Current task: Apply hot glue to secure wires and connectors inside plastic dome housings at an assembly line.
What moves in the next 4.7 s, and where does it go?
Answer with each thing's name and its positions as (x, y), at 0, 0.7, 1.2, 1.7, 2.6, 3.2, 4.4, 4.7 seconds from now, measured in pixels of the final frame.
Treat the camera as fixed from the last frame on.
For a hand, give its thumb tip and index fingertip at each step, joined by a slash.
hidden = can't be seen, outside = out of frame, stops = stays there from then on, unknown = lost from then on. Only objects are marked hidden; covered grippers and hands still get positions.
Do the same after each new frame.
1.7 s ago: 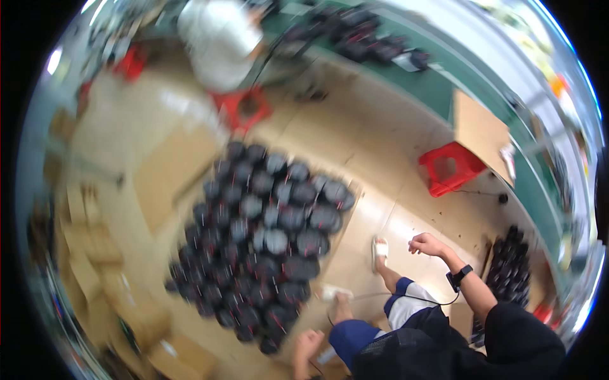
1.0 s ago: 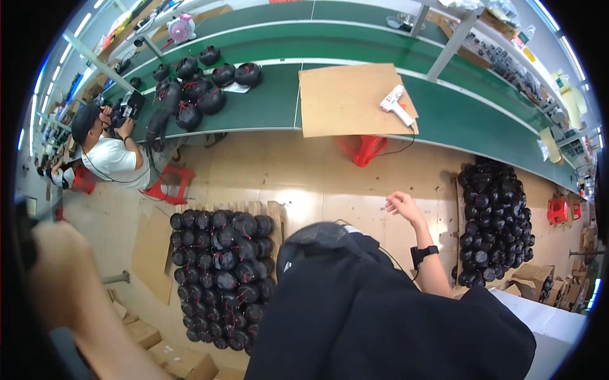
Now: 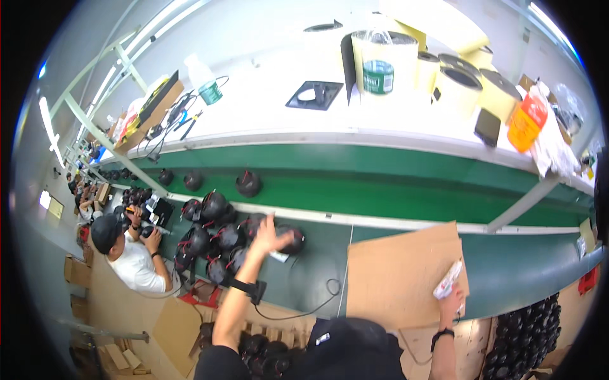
white hot glue gun: (448, 280) (456, 269) (424, 293) (412, 305) (404, 302) (405, 302) (404, 310) (405, 304)
black plastic dome housing with wires: (290, 239) (368, 272) (377, 269) stops
left hand: (292, 238)/(271, 210) (379, 286)/(366, 255) (373, 277)/(376, 271) (366, 261)/(374, 258) (377, 266)/(376, 263) (378, 265)/(375, 263) (361, 270)/(363, 263) (380, 260)/(380, 258)
right hand: (441, 299)/(455, 284) (448, 314)/(449, 308) (412, 320)/(419, 312) (408, 320)/(416, 314) (401, 311)/(404, 303) (400, 307)/(403, 299) (400, 308)/(404, 301) (401, 311)/(406, 304)

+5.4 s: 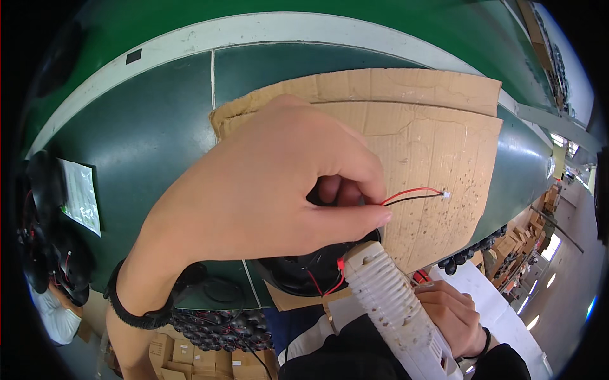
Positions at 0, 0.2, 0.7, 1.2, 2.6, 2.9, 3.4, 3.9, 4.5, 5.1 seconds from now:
white hot glue gun: (400, 312) (397, 314) (402, 314) (421, 299) (407, 319) (499, 312) (361, 357) (313, 354) (309, 353) (324, 352)
black plastic dome housing with wires: hidden hidden hidden hidden (185, 242) (190, 251) (216, 265) stops
left hand: (368, 218)/(366, 210) (363, 218)/(365, 210) (302, 297)/(319, 295) (259, 245)/(264, 221) (235, 274)/(131, 237) (241, 289)/(144, 267) (190, 312)/(168, 270) (168, 293)/(159, 290) (199, 295)/(189, 281) (198, 313)/(184, 299)
right hand: (401, 325)/(413, 307) (402, 325)/(413, 310) (409, 328)/(422, 312) (433, 298)/(424, 287) (409, 354)/(413, 327) (470, 369)/(482, 324) outside/(380, 359) (322, 368)/(325, 353) (317, 368)/(325, 356) (327, 368)/(339, 363)

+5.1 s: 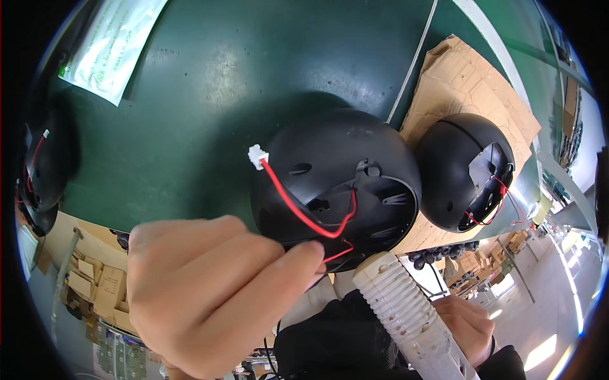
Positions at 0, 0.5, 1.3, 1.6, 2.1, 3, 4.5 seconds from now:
white hot glue gun: (409, 316) (404, 317) (423, 314) (427, 318) (431, 340) (415, 312) (541, 294)
black plastic dome housing with wires: (336, 190) (336, 190) (336, 190) (336, 190) (336, 190) (336, 190) (322, 200)
left hand: (293, 274)/(296, 250) (305, 310)/(312, 299) (264, 212)/(262, 141) (308, 200)/(321, 159) (345, 300)/(428, 277) (349, 167)/(383, 127) (311, 266)/(253, 146)
right hand: (412, 333)/(428, 326) (411, 332)/(426, 324) (420, 325)/(437, 316) (425, 339)/(445, 329) (428, 333)/(443, 315) (441, 330)/(446, 317) (508, 331)/(493, 272)

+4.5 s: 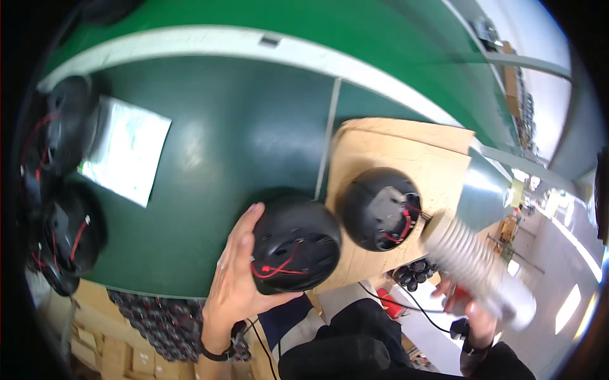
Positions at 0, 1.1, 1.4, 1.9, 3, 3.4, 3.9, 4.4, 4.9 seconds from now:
white hot glue gun: (478, 268) (450, 209) stops
black plastic dome housing with wires: (380, 209) (377, 170) (378, 264) outside (238, 356) (238, 354) (238, 355) (238, 357) (238, 346)
black plastic dome housing with wires: (293, 244) (281, 346) (294, 354) (258, 356) (241, 345) stops
left hand: (298, 289)/(252, 223) (306, 356)/(270, 372) (307, 360)/(290, 371) (261, 364)/(260, 371) (247, 355)/(237, 362) stops
right hand: (461, 303)/(444, 266) (362, 185)/(382, 120) (376, 260)/(400, 230) (275, 377)/(249, 378) (248, 352)/(232, 358) stops

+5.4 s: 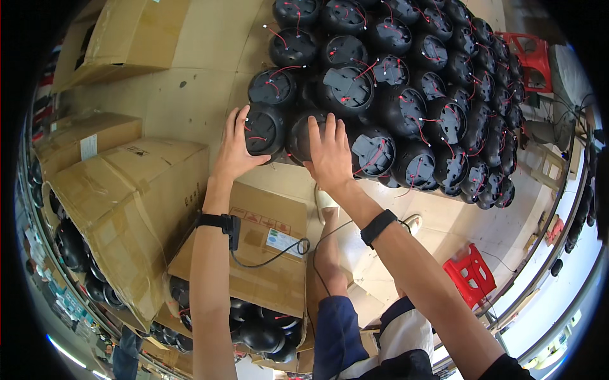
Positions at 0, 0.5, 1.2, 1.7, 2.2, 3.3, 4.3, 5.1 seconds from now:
black plastic dome housing with wires: (545, 261) (545, 261) (545, 261) (545, 261) (545, 261) (542, 285) (525, 299) (525, 299)
left hand: (266, 157)/(247, 104) (249, 160)/(215, 126) (356, 230)/(352, 222) (512, 333)/(507, 335) (514, 198)/(513, 193) (538, 297)/(548, 292) (531, 306)/(530, 305) (528, 309)/(530, 306)

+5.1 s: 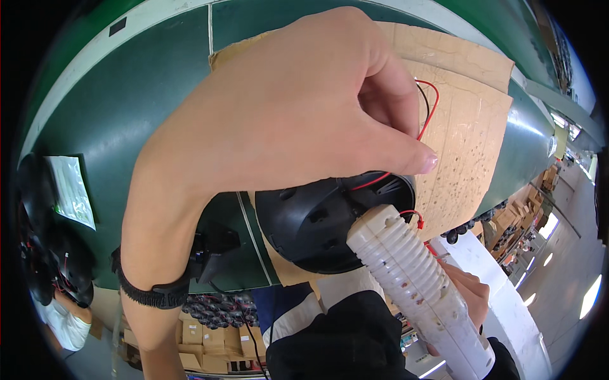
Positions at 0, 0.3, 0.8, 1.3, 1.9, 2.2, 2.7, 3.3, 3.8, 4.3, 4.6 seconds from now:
white hot glue gun: (419, 290) (423, 284) (419, 289) (437, 297) (469, 276) (470, 271) (425, 316) (416, 314) (424, 318) (433, 313) (424, 309)
left hand: (415, 170)/(387, 169) (404, 182)/(387, 175) (290, 298)/(304, 277) (257, 279)/(240, 275) (373, 269)/(369, 229) (364, 269)/(365, 251) (329, 246)/(324, 231) (330, 239)/(329, 224) (333, 248)/(328, 233) (323, 297)/(326, 296) (323, 297)/(324, 294)
right hand: (408, 309)/(421, 289) (410, 313)/(423, 294) (411, 307)/(424, 293) (410, 312)/(418, 294) (443, 313)/(452, 282) (442, 308)/(451, 287) (420, 327)/(428, 312) (405, 322)/(430, 318) (416, 322)/(437, 319) (426, 312)/(444, 308) (423, 310)/(440, 308)

